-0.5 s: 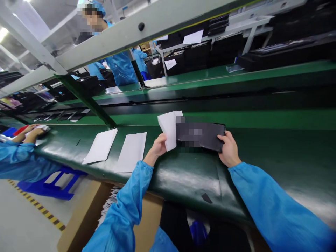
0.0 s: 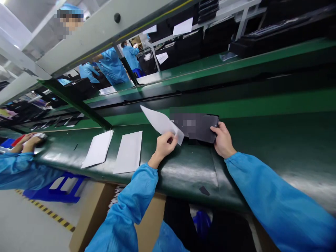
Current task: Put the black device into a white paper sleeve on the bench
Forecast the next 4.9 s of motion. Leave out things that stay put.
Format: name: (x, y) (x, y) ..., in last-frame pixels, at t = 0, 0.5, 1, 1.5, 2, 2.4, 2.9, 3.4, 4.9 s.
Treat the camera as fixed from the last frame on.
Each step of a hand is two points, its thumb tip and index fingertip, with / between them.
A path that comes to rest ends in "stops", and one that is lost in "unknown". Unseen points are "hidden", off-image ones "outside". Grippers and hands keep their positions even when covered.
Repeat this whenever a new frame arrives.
black tablet device: (194, 127) (197, 125) (192, 134) (201, 129) (197, 131) (197, 131) (194, 132) (192, 135) (202, 136)
white paper sleeve: (162, 124) (153, 120) (161, 118) (157, 129) (156, 129) (156, 129) (155, 128) (153, 127) (157, 131)
left hand: (177, 138)/(171, 144) (168, 130)/(166, 132) (164, 132)/(166, 132) (170, 134)/(168, 138) (168, 132)/(165, 138) (167, 131)/(164, 139) (165, 129)/(162, 138) (159, 125)/(157, 136) (168, 131)/(164, 139)
right hand: (210, 127)/(213, 125) (216, 125)/(219, 123) (206, 129)/(208, 125) (216, 126)/(218, 125) (212, 129)/(216, 127) (212, 130)/(215, 127) (209, 132)/(214, 129) (206, 136)/(213, 131) (219, 128)/(215, 116)

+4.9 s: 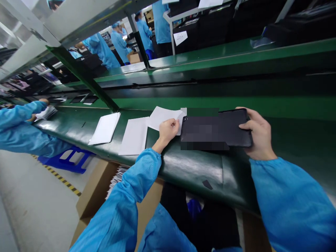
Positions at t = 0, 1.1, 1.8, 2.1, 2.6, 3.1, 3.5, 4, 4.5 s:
black tablet device: (215, 130) (193, 130) hidden hidden hidden hidden hidden hidden hidden
white paper sleeve: (166, 119) (170, 117) (187, 124) (183, 131) (193, 133) (191, 135) (192, 136) (191, 138) (194, 136)
left hand: (177, 121)/(172, 129) (184, 123)/(175, 131) (202, 143)/(192, 148) (203, 146)/(194, 149) (194, 135)/(191, 139) (192, 133)/(187, 138) (192, 132)/(188, 136) (194, 139)/(191, 140) (180, 121)/(173, 116)
right hand: (238, 124)/(236, 110) (199, 134)/(200, 126) (192, 140)/(204, 131) (200, 131)/(210, 125) (218, 128)/(213, 126) (214, 126)/(214, 126) (205, 138)/(206, 130) (197, 137)/(203, 138) (206, 138)/(207, 141)

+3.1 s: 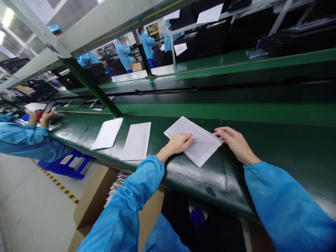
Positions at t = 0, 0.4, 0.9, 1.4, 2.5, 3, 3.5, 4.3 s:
white paper sleeve: (193, 141) (194, 142) (193, 143) (196, 142) hidden (162, 135) (208, 134) (196, 123)
white paper sleeve: (137, 141) (137, 141) (137, 141) (137, 141) hidden (162, 137) (202, 136) (195, 125)
left hand: (194, 138)/(189, 144) (194, 138)/(189, 142) (196, 145)/(193, 146) (182, 127)/(174, 122) unknown
right hand: (216, 132)/(215, 132) (208, 144)/(208, 136) (199, 143)/(205, 144) (207, 144)/(209, 147) (209, 137)/(210, 140) (202, 139)/(199, 134) (211, 133)/(212, 126) (212, 133)/(214, 127)

